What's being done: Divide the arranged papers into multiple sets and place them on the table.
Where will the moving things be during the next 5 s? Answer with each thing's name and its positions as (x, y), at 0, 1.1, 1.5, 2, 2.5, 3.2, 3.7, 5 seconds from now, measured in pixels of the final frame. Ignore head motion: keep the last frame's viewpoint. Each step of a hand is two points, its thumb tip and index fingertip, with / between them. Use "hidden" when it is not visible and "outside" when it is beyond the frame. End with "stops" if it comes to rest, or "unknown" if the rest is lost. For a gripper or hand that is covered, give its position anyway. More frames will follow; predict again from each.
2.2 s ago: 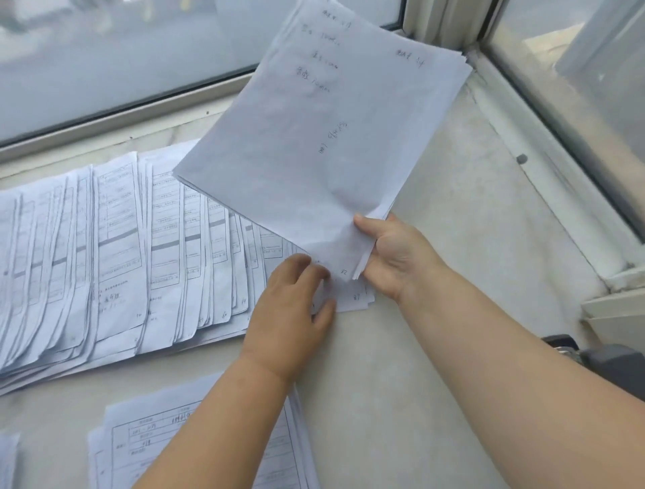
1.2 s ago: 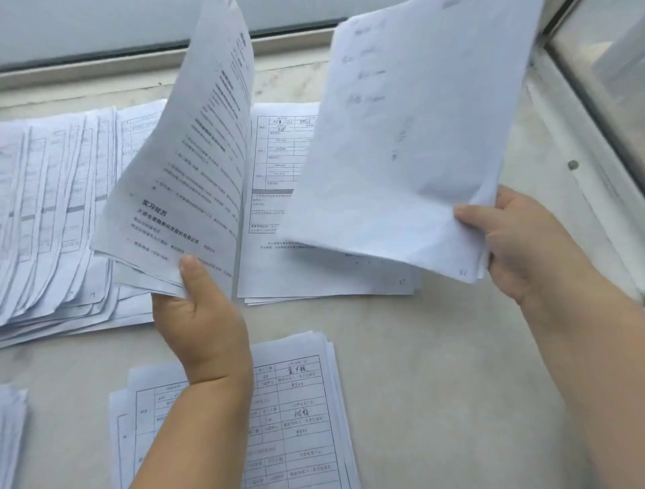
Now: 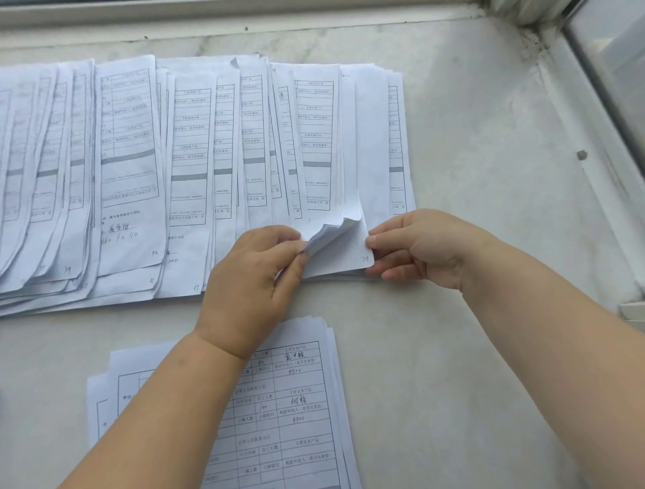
white paper set with handwritten notes: (365, 166) (370, 168) (371, 161) (370, 154) (369, 168) (368, 147) (371, 143) (363, 161)
fanned row of overlapping printed forms: (126, 181) (136, 177) (137, 177) (134, 175) (133, 175) (133, 173) (128, 175) (116, 158)
left hand: (302, 250)/(311, 251) (336, 268)/(324, 247) (317, 239)/(323, 235) (319, 233)/(308, 244) (335, 257)/(323, 241) (323, 240)/(320, 245) (313, 228)/(301, 254) (329, 292)/(381, 265)
right hand: (362, 245)/(363, 246) (380, 247)/(377, 204) (391, 243)/(389, 207) (376, 236)/(390, 196) (368, 235)/(388, 195) (358, 205)/(384, 210) (382, 177)/(422, 197) (411, 282)/(410, 269)

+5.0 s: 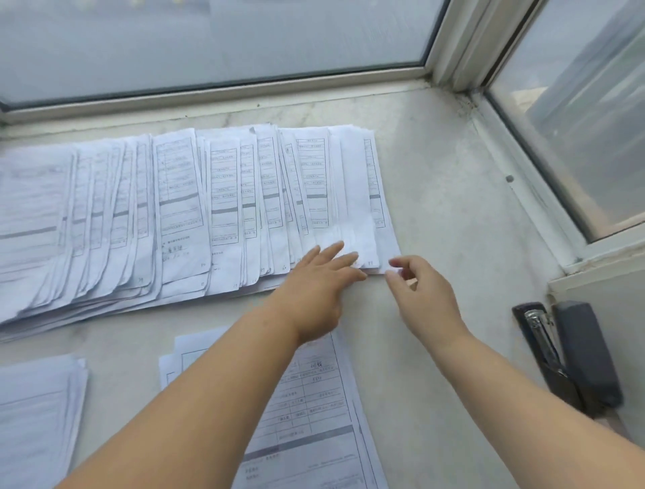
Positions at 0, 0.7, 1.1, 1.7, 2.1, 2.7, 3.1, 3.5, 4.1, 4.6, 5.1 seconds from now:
printed form set: (30, 429) (30, 429) (30, 429) (50, 461) (50, 462) (49, 462) (59, 461) (76, 386) (230, 158) (222, 144) (189, 149)
fanned row of overlapping printed forms: (176, 217) (176, 217) (176, 217) (176, 217) (176, 217) (176, 217) (176, 217) (176, 217) (176, 217) (136, 257) (156, 247)
left hand: (333, 281)/(368, 261) outside outside outside outside outside outside outside outside (17, 314)/(15, 303) (23, 308)/(33, 288)
right hand: (390, 270)/(388, 262) outside outside outside outside outside outside outside (220, 213)/(218, 227) (161, 213)/(156, 206) (107, 228)/(101, 218)

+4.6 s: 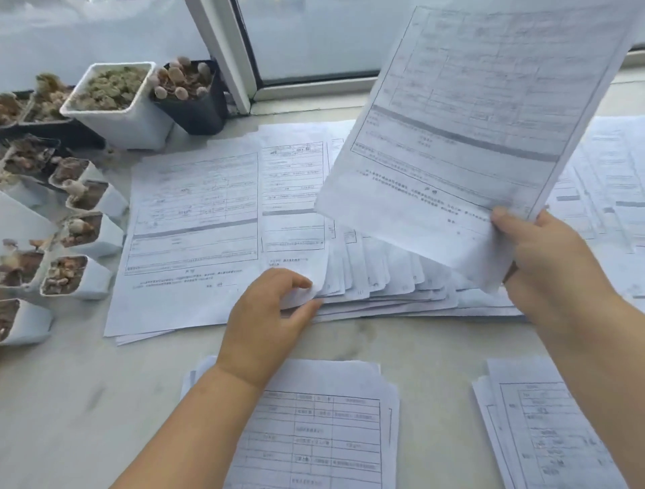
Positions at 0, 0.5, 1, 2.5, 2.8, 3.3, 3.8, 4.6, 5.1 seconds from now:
printed form set: (474, 131) (416, 137) (390, 157) (367, 161) (316, 169) (369, 79) (381, 131) (331, 266) (320, 247)
fanned row of overlapping printed forms: (348, 247) (353, 238) (348, 219) (274, 226) (338, 286) (351, 233) (364, 242) (386, 200) (384, 205)
left hand: (316, 299)/(314, 287) (319, 294)/(312, 271) (303, 280)/(306, 283) (159, 272)/(172, 269) (209, 246)/(210, 253) (282, 285)/(271, 277) (190, 260)/(208, 259) (276, 289)/(283, 286) (254, 269)/(265, 272)
right hand: (490, 207)/(484, 199) (407, 218)/(398, 205) (377, 226)/(372, 217) (399, 213)/(388, 214) (354, 210)/(342, 216) (339, 169)/(332, 167) (387, 199)/(380, 192) (334, 248)/(335, 245) (336, 265)/(340, 252)

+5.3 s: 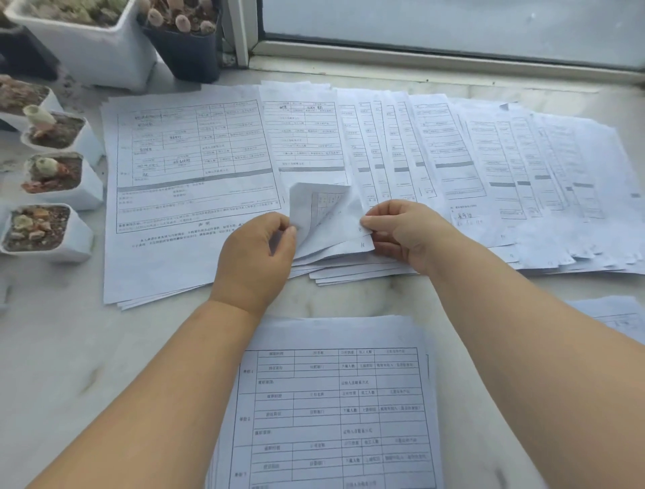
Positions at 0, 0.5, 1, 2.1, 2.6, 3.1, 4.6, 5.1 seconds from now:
stapled printed form set: (328, 439) (328, 439) (328, 439) (312, 419) (315, 419) (312, 437) (399, 120) (373, 119)
fanned row of overlapping printed forms: (383, 179) (390, 170) (390, 170) (390, 170) (390, 170) (390, 170) (367, 189) (349, 188)
left hand: (294, 228)/(293, 237) (327, 400)/(335, 379) outside outside outside outside (349, 227)/(354, 197) (333, 245)/(346, 200)
right hand: (359, 223)/(367, 218) (432, 362)/(431, 376) outside outside outside outside (418, 188)/(422, 178) (394, 180)/(393, 167)

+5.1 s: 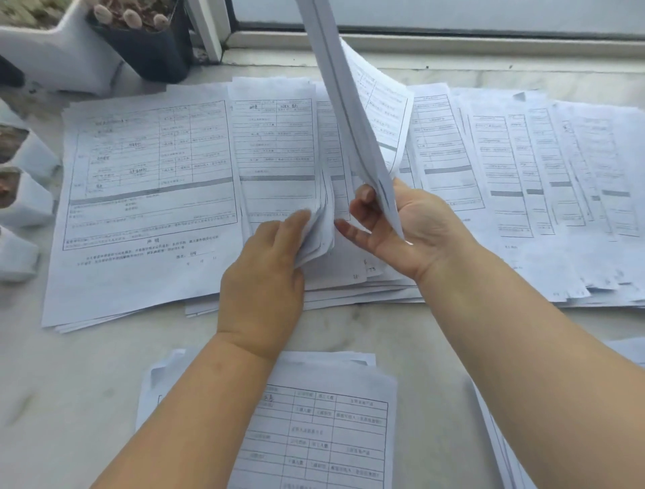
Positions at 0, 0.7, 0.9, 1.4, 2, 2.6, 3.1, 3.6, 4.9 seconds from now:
stapled printed form set: (358, 116) (292, 182) (331, 234) (332, 233) (335, 240) hidden hidden hidden (297, 206)
fanned row of overlapping printed forms: (338, 192) (366, 168) (366, 168) (370, 169) (366, 172) (364, 174) (364, 182) (364, 182) (357, 173)
left hand: (290, 267)/(302, 217) (220, 224)/(221, 215) (291, 258)/(293, 243) (278, 251)/(271, 234) (306, 255)/(283, 236) (302, 257)/(283, 263) (285, 250)/(274, 263) (270, 241)/(265, 209) (227, 239)/(233, 218)
right hand: (360, 194)/(357, 179) (330, 203)/(332, 215) (331, 203)/(353, 210) (323, 201)/(333, 220) (308, 206)/(332, 222) (333, 207)/(347, 224) (317, 214)/(335, 244) (321, 225)/(328, 238) (341, 212)/(321, 189)

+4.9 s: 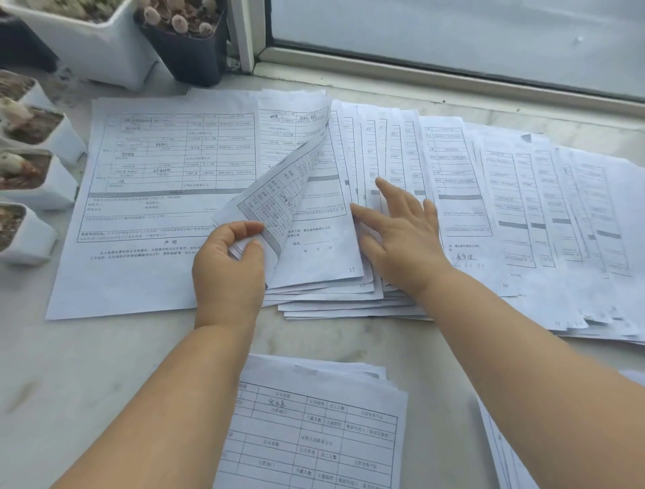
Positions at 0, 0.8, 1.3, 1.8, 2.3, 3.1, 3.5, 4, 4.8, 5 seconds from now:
stapled printed form set: (317, 217) (323, 217) (317, 214) (337, 208) (494, 102) (347, 189) (347, 191) (345, 197) hidden hidden
fanned row of overlapping printed forms: (368, 192) (380, 171) (362, 197) (375, 168) (374, 230) (379, 183) (375, 191) (369, 190) (416, 224) (416, 224)
left hand: (249, 242)/(259, 222) (250, 243)/(261, 224) (250, 244)/(259, 223) (275, 255)/(289, 234) (233, 246)/(235, 212) (297, 253)/(291, 265) (282, 245)/(264, 283) (279, 242)/(270, 265) outside/(311, 459) outside
right hand: (360, 227)/(342, 203) (364, 227)/(345, 220) (349, 189)/(365, 174) (350, 207)/(351, 210) (543, 144)/(537, 150) (342, 192)/(345, 223) (336, 236)/(341, 237) (324, 214)/(341, 241) outside outside

